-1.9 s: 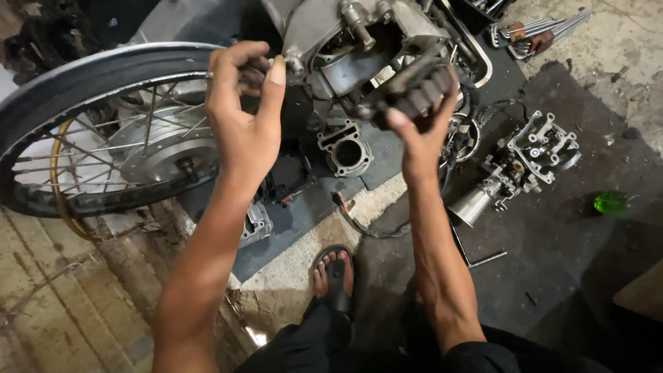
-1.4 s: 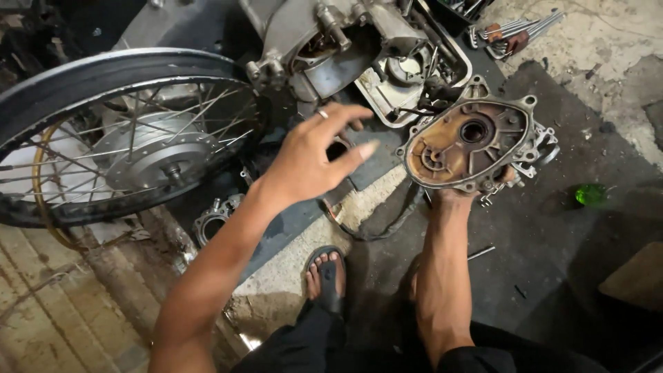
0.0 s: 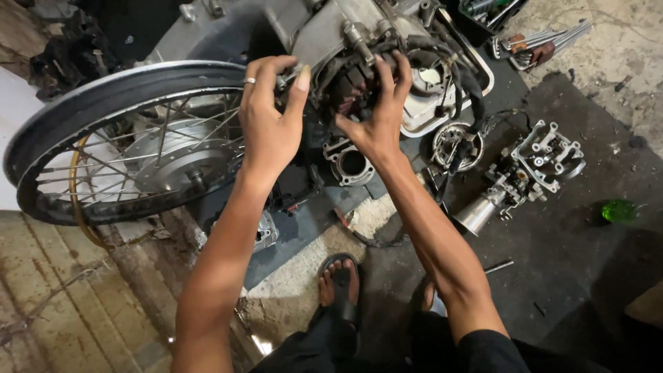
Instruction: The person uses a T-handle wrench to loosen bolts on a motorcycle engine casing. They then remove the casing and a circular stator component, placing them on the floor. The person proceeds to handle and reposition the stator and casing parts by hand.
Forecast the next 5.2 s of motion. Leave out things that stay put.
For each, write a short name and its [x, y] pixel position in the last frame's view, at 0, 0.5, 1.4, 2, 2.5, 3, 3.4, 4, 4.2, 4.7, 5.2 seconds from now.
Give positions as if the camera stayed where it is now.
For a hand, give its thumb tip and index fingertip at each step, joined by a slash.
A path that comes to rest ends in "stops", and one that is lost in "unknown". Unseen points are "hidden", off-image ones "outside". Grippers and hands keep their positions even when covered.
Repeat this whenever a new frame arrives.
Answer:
copper-coil stator with metal base plate and cable: [352, 88] [347, 78] [338, 77] [336, 76] [333, 75] [330, 74] [339, 75] [352, 65] [362, 64] stops
left hand: [307, 79]/[294, 65] [308, 77]/[294, 65] [303, 79]/[293, 68] [302, 78]/[292, 68] [305, 74]/[294, 63] [310, 73]/[299, 51] [344, 70]/[296, 27] [346, 74]/[313, 6] [349, 72]/[311, 13] [347, 70]/[313, 11] [346, 70]/[317, 12]
right hand: [335, 113]/[375, 61] [329, 100]/[368, 48] [322, 98]/[354, 44] [322, 98]/[349, 42] [317, 94]/[365, 39] [320, 93]/[357, 44] [323, 97]/[360, 43] [334, 94]/[383, 40] [337, 92]/[397, 49] stops

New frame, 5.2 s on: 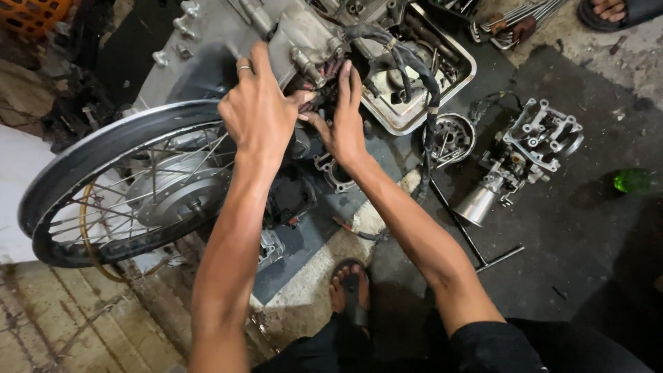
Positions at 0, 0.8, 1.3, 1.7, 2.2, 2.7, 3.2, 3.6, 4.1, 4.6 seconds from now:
left hand: [300, 93]/[255, 48] [306, 90]/[265, 50] [317, 106]/[270, 65] [314, 95]/[269, 58] [313, 104]/[268, 71] [311, 102]/[270, 71] [303, 95]/[266, 64] [292, 96]/[258, 65] [302, 103]/[257, 68] [314, 107]/[264, 68]
right hand: [303, 114]/[347, 65] [299, 103]/[357, 50] [308, 111]/[358, 63] [312, 113]/[363, 63] [300, 119]/[348, 74] [304, 117]/[354, 78] [325, 113]/[356, 86] [314, 125]/[343, 82] [322, 94]/[340, 75] [322, 100]/[339, 80]

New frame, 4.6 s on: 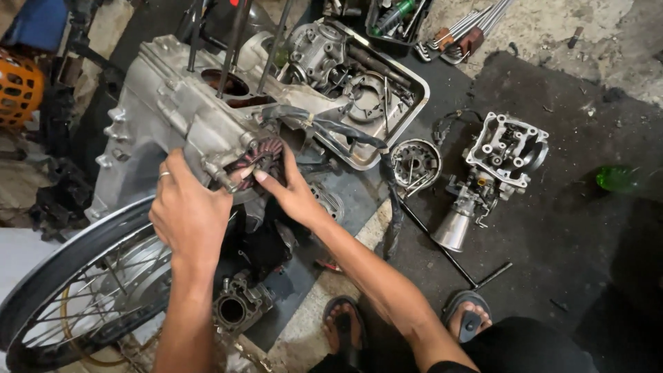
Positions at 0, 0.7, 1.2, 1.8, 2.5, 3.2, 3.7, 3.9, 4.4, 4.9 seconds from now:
left hand: [248, 176]/[182, 154] [233, 176]/[181, 145] [237, 178]/[177, 148] [237, 180]/[175, 155] [236, 179]/[176, 153] [239, 175]/[182, 145] [242, 175]/[182, 144] [242, 177]/[179, 140] [246, 178]/[180, 133] [283, 196]/[220, 170]
right hand: [251, 171]/[274, 137] [256, 192]/[282, 141] [338, 203]/[335, 202] [406, 185]/[411, 179] [391, 163]/[399, 156] [395, 147]/[398, 145] [395, 148]/[399, 146] [396, 151]/[399, 149] stops

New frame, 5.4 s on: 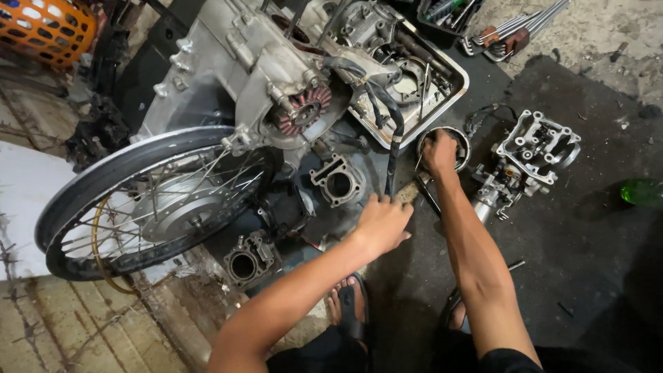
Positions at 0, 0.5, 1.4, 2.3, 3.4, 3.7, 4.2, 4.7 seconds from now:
black T-handle wrench: [431, 201] [431, 201] [431, 201] [457, 233] [439, 249] [442, 251] [464, 237] [447, 233]
small metal bolts: hidden [423, 149] [423, 149] [427, 153] [437, 157] [436, 170] [437, 160] [432, 138]
left hand: [404, 237]/[403, 207] [405, 227]/[401, 210] [424, 144]/[421, 143] [430, 158]/[426, 154] [439, 163]/[434, 158] [436, 180]/[435, 174] [439, 163]/[436, 155] [444, 138]/[444, 134]
right hand: [427, 141]/[430, 137] [426, 140]/[433, 138] [415, 159]/[428, 142] [434, 209]/[436, 208] [423, 235]/[424, 233] [424, 233]/[425, 232] [452, 227]/[458, 216] [438, 214]/[445, 209]

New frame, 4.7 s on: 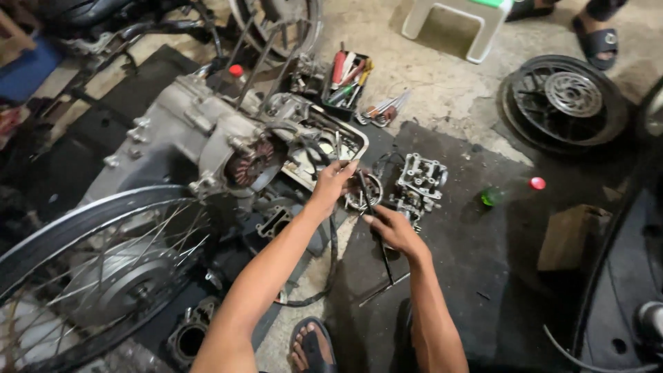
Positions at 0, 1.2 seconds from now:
black T-handle wrench: [377, 230] [347, 215]
small metal bolts: [349, 166] [291, 140]
left hand: [357, 162]/[356, 164] [292, 139]/[299, 138]
right hand: [367, 222]/[371, 220] [325, 185]/[329, 198]

